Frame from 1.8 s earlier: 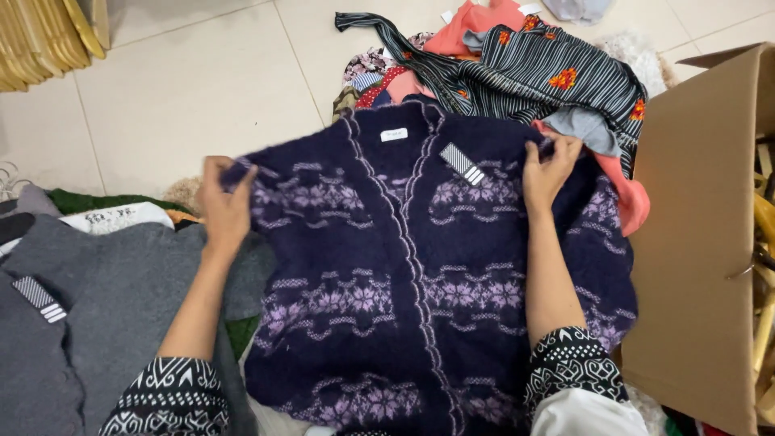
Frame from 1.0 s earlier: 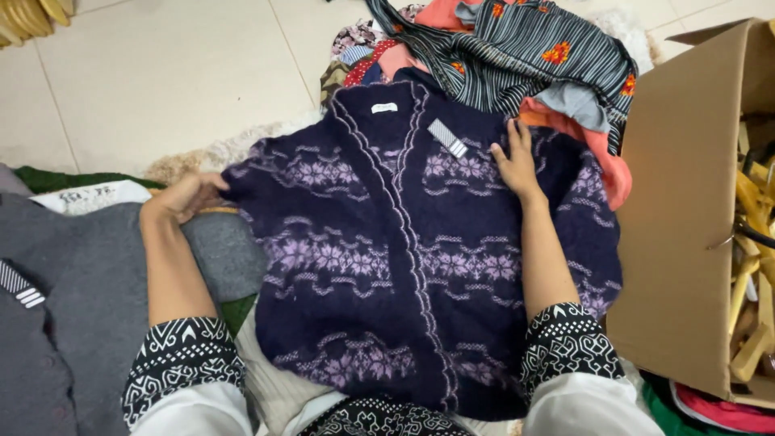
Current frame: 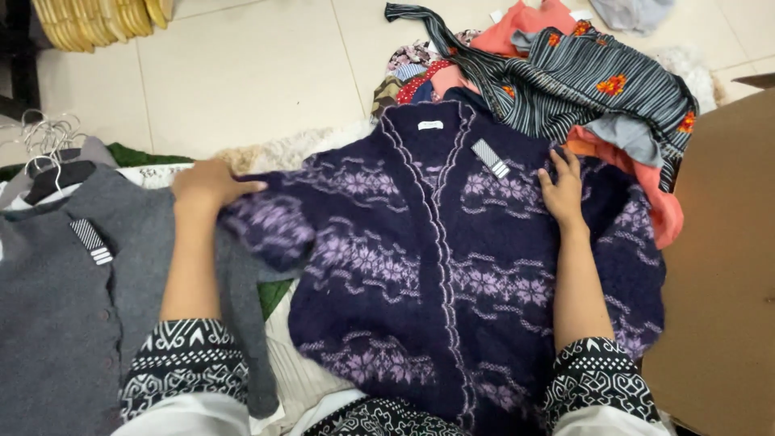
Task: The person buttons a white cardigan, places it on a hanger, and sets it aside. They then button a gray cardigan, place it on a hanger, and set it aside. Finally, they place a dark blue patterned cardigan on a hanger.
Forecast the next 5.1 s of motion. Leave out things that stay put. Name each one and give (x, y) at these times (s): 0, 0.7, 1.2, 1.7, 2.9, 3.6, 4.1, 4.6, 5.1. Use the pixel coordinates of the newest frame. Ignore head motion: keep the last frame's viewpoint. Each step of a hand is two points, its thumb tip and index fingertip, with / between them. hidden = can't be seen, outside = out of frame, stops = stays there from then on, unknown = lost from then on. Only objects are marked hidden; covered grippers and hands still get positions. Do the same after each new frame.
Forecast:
dark blue patterned cardigan: (446, 264) (446, 260) (445, 257) (442, 255) (463, 249) stops
black plastic hanger: hidden hidden hidden outside outside outside outside (763, 263) (522, 252)
left hand: (256, 185)/(225, 178) (353, 177)/(336, 160) (444, 230)/(452, 194) (444, 222)/(451, 227) outside outside outside (580, 152)/(580, 110) (511, 191)/(517, 146)
right hand: (541, 168)/(553, 147) (515, 179)/(546, 147) (496, 220)/(521, 194) (535, 284)/(534, 287) outside outside outside outside (571, 282)/(576, 272)

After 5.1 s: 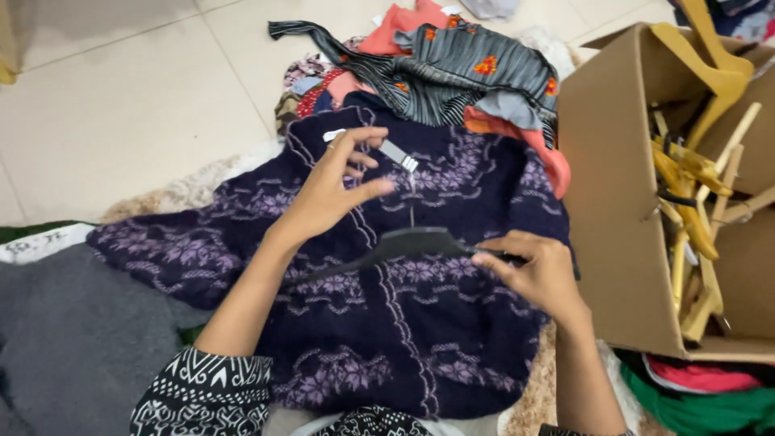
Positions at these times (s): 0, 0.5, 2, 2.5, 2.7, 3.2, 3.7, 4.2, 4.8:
black plastic hanger: (415, 242) (372, 249) (340, 146) (339, 145) (336, 137) (312, 144) (295, 128) (301, 133) (297, 140)
left hand: (395, 187)/(391, 143) (340, 190)/(344, 192) (311, 185)/(290, 149) (312, 174)/(295, 131) (321, 179)/(302, 129) (306, 164)/(277, 132) (290, 152)/(272, 147) (286, 155)/(270, 150) (289, 159)/(270, 150)
right hand: (476, 257)/(477, 247) (430, 254)/(431, 249) (405, 160)/(406, 154) (397, 165)/(400, 156) (381, 159)/(384, 151) (363, 165)/(364, 161) (359, 170)/(373, 170) (420, 155)/(414, 131) (420, 144)/(411, 116)

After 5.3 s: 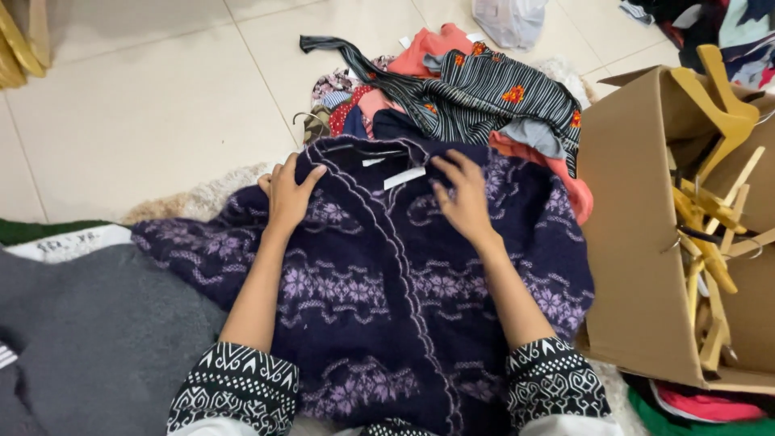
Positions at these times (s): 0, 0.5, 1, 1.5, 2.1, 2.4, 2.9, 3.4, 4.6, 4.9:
dark blue patterned cardigan: (406, 281) (406, 279) (404, 275) (403, 268) (397, 256) (402, 269) stops
black plastic hanger: (339, 149) (351, 142) (351, 142) (351, 142) (351, 142) (351, 142) (351, 142) (374, 143) (363, 131) (363, 131)
left hand: (326, 165)/(306, 160) (336, 162)/(314, 137) (316, 183)/(286, 166) (315, 185)/(289, 167) (315, 185)/(289, 169) (317, 185)/(295, 170) (277, 176)/(260, 188) (255, 183)/(252, 192) (325, 155)/(307, 139) (391, 245)/(365, 218)
right hand: (435, 187)/(432, 160) (439, 187)/(448, 160) (438, 180)/(450, 150) (440, 183)/(452, 153) (429, 185)/(448, 156) (429, 184)/(452, 152) (448, 179)/(459, 162) (364, 163)/(374, 141) (427, 172)/(431, 164) (407, 207)/(416, 179)

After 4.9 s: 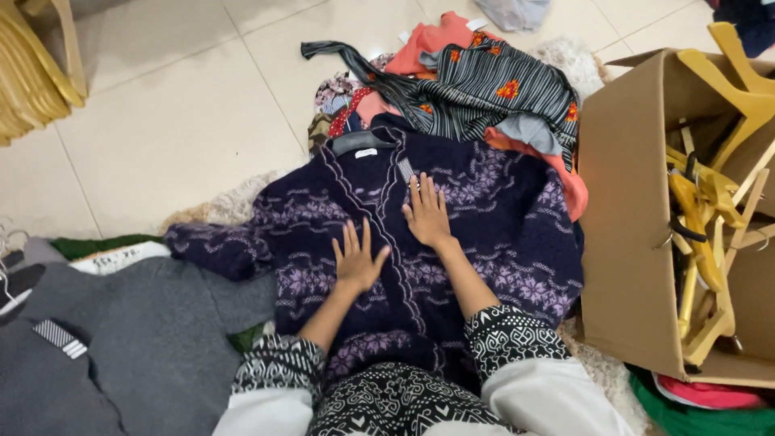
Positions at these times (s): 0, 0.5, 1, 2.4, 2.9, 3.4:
dark blue patterned cardigan: (400, 266) (400, 267) (397, 270) (391, 263) (324, 270) (148, 346)
black plastic hanger: (355, 142) (355, 142) (355, 142) (357, 136) (263, 116) (67, 101)
left hand: (388, 244)/(365, 219) (340, 292)/(326, 268) (306, 327)/(304, 308) (299, 324)/(296, 307) (212, 384)/(192, 355) outside
right hand: (404, 207)/(412, 179) (409, 298)/(399, 272) (407, 293)/(411, 290) (402, 136)/(415, 134) (329, 115)/(340, 114) (190, 106)/(201, 108)

